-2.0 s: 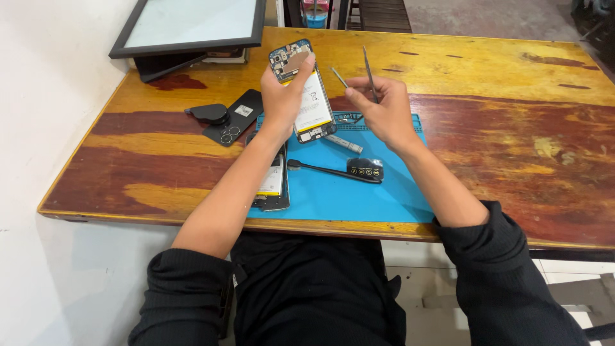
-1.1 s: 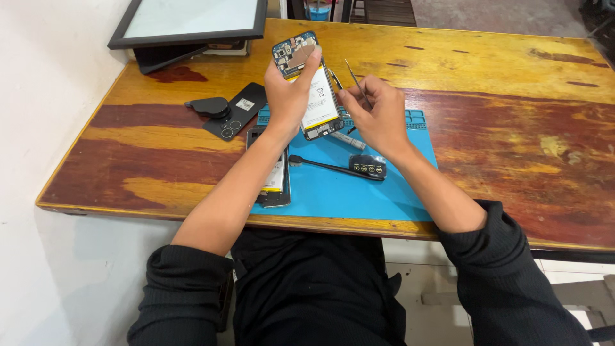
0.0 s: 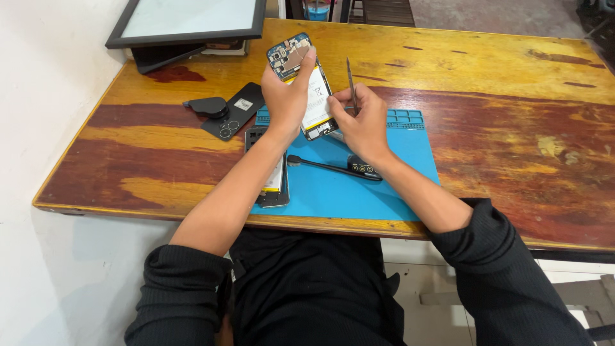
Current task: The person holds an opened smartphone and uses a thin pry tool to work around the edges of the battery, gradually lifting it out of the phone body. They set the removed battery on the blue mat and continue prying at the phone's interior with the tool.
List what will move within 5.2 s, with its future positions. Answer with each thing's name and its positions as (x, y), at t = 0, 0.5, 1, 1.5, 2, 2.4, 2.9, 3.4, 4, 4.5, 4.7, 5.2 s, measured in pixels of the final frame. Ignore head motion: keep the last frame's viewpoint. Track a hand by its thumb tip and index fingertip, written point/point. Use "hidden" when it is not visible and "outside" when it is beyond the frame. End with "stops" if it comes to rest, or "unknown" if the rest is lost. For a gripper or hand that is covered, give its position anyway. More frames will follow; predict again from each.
opened smartphone with white battery: (306, 86) (300, 83) (300, 78) (297, 79) (311, 75) (308, 72) (309, 73) (306, 70) (297, 64) (307, 52) (308, 50) (306, 40)
metal tweezers: (353, 88) (361, 82) (360, 86) (346, 92) (339, 102) (337, 103) (335, 104) (333, 102) (337, 97) (355, 87) (362, 83) (380, 74)
thin narrow phone part strip: (328, 86) (340, 76) (329, 81) (317, 88) (311, 94) (308, 93) (309, 94) (312, 96) (308, 90) (321, 78) (324, 76) hidden
left hand: (311, 55)/(306, 51) (304, 50)/(299, 48) (292, 48)/(293, 47) (273, 45)/(295, 47) (268, 46)/(306, 44) (275, 48)/(304, 44) (278, 48)/(305, 46) (310, 87)/(294, 42) (295, 76)/(282, 38) (316, 69)/(303, 36) (315, 63)/(307, 41) (314, 67)/(302, 33)
right hand: (330, 97)/(335, 101) (341, 88)/(344, 89) (337, 96)/(340, 87) (330, 106)/(332, 97) (323, 106)/(325, 98) (321, 108)/(324, 104) (321, 109)/(326, 105) (321, 107)/(324, 101) (326, 112)/(318, 92) (340, 97)/(332, 74) (344, 94)/(336, 68) (353, 79)/(356, 62)

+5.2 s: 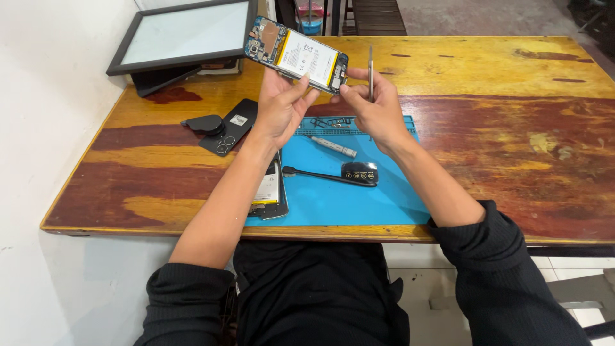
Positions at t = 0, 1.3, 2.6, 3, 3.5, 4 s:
opened smartphone with white battery: (297, 54) (322, 62) stops
left hand: (306, 79)/(292, 48) (328, 91)/(326, 77) (331, 94)/(333, 78) (323, 89)/(332, 81) (320, 84)/(328, 84) (315, 77)/(330, 80)
right hand: (344, 88)/(346, 72) (355, 72)/(357, 67) (338, 103)/(358, 75) (339, 101)/(358, 73) (338, 102)/(362, 71) (339, 107)/(357, 68)

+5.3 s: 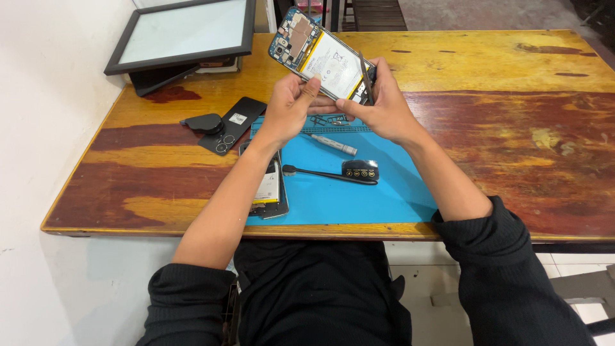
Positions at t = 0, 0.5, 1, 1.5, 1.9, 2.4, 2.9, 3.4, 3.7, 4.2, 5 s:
opened smartphone with white battery: (323, 58) (311, 49) (306, 47) (306, 46) (311, 51) (310, 50) (319, 56) (318, 53) (311, 52) stops
metal tweezers: (367, 82) (368, 75) (366, 80) (367, 75) (373, 70) (368, 74) (366, 84) stops
left hand: (316, 78)/(328, 77) (303, 66)/(316, 70) (296, 63)/(313, 66) (297, 64)/(313, 68) (306, 70)/(323, 69) (314, 75)/(320, 67) (323, 83)/(329, 78) (322, 83)/(325, 81) (314, 76)/(319, 75) (316, 81)/(320, 79) (313, 74)/(318, 68)
right hand: (339, 101)/(354, 72) (338, 96)/(350, 59) (347, 85)/(343, 88) (361, 70)/(342, 86) (363, 67)/(345, 83) (361, 69)/(341, 82) (335, 92)/(338, 82) (336, 92)/(338, 86) (340, 91)/(337, 83) (338, 94)/(333, 86) (340, 87)/(336, 92)

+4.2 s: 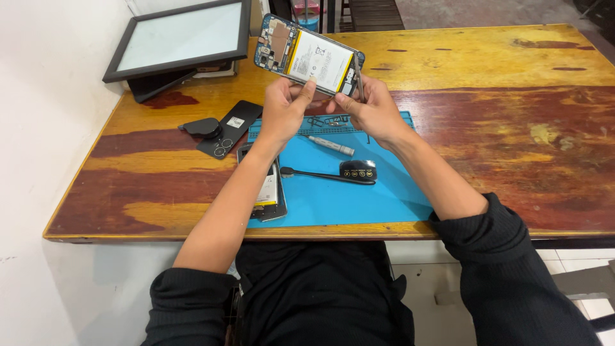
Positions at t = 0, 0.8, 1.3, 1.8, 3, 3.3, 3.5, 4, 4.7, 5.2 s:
opened smartphone with white battery: (309, 57) (305, 55) (314, 64) (315, 59) (314, 98) (293, 84) (259, 72) (236, 66) (244, 54) (272, 57)
metal tweezers: (360, 86) (360, 88) (357, 94) (367, 82) (358, 89) (348, 105) (335, 128) (299, 194) (329, 97) (359, 93)
black phone midframe cover: (268, 182) (268, 182) (268, 182) (268, 182) (268, 182) (268, 182) (268, 182) (266, 177) (307, 84) (345, 48)
left hand: (313, 82)/(317, 80) (309, 75)/(314, 70) (316, 87)/(319, 88) (320, 83)/(326, 76) (321, 81)/(326, 81) (294, 65)/(300, 63) (242, 49)/(255, 54) (178, 66)/(217, 33) (233, 45)/(227, 48) (278, 63)/(255, 49)
right hand: (335, 95)/(330, 87) (337, 87)/(333, 93) (330, 97)/(329, 98) (339, 89)/(338, 84) (337, 93)/(337, 100) (327, 101)/(332, 119) (304, 148)/(317, 147) (293, 212)/(293, 201) (324, 107)/(330, 107) (327, 95)/(336, 88)

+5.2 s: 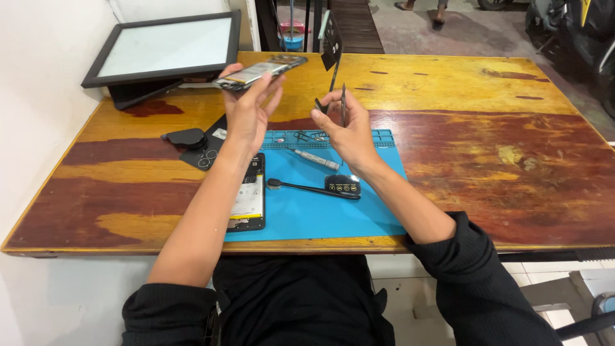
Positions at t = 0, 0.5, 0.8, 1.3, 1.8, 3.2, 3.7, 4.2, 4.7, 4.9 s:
opened smartphone with white battery: (259, 72) (294, 95) (291, 86) (290, 100) (295, 101) (304, 99) (303, 85) (307, 107) (316, 111) (317, 111)
metal tweezers: (343, 111) (343, 111) (345, 110) (352, 108) (346, 112) (350, 109) (360, 97) (362, 92) (356, 143) (355, 144)
black phone midframe cover: (331, 67) (290, 95) (288, 90) (305, 91) (298, 95) (303, 95) (302, 83) (306, 106) (315, 111) (316, 111)
left hand: (266, 78)/(242, 63) (291, 93)/(281, 95) (291, 96)/(282, 82) (290, 94)/(276, 80) (272, 79)/(289, 81) (270, 81)/(300, 86) (266, 77)/(294, 75) (245, 68)/(296, 93) (267, 77)/(297, 83) (269, 77)/(303, 86)
right hand: (312, 111)/(321, 105) (319, 110)/(318, 114) (322, 110)/(322, 98) (335, 103)/(334, 105) (334, 107)/(335, 106) (333, 104)/(336, 106) (349, 86)/(342, 105) (348, 89)/(348, 105) (360, 83)/(343, 98) (360, 85)/(342, 100)

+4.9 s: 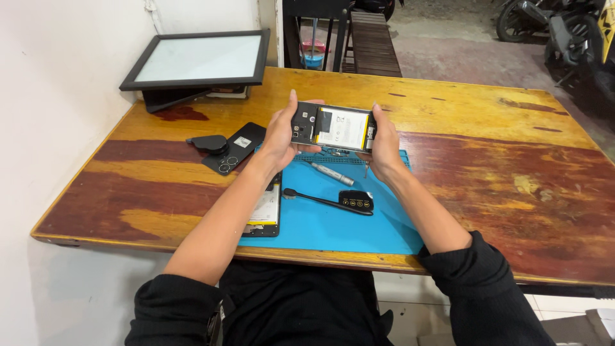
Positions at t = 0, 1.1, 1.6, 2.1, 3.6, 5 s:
opened smartphone with white battery: (334, 127) (326, 129) (326, 130) (315, 122) (336, 127) (333, 128)
metal tweezers: (369, 161) (371, 113) (376, 113) (366, 121) (380, 108) hidden
black phone midframe cover: (332, 127) (325, 128) (325, 129) (314, 121) (334, 127) (333, 125)
left hand: (292, 92)/(323, 103) (314, 103)/(314, 116) (313, 102)/(313, 114) (300, 94)/(300, 108) (291, 92)/(319, 106) (322, 129)/(325, 118)
right hand: (377, 105)/(359, 118) (357, 110)/(352, 120) (356, 111)/(356, 118) (351, 125)/(349, 132) (369, 101)/(357, 113) (350, 131)/(354, 123)

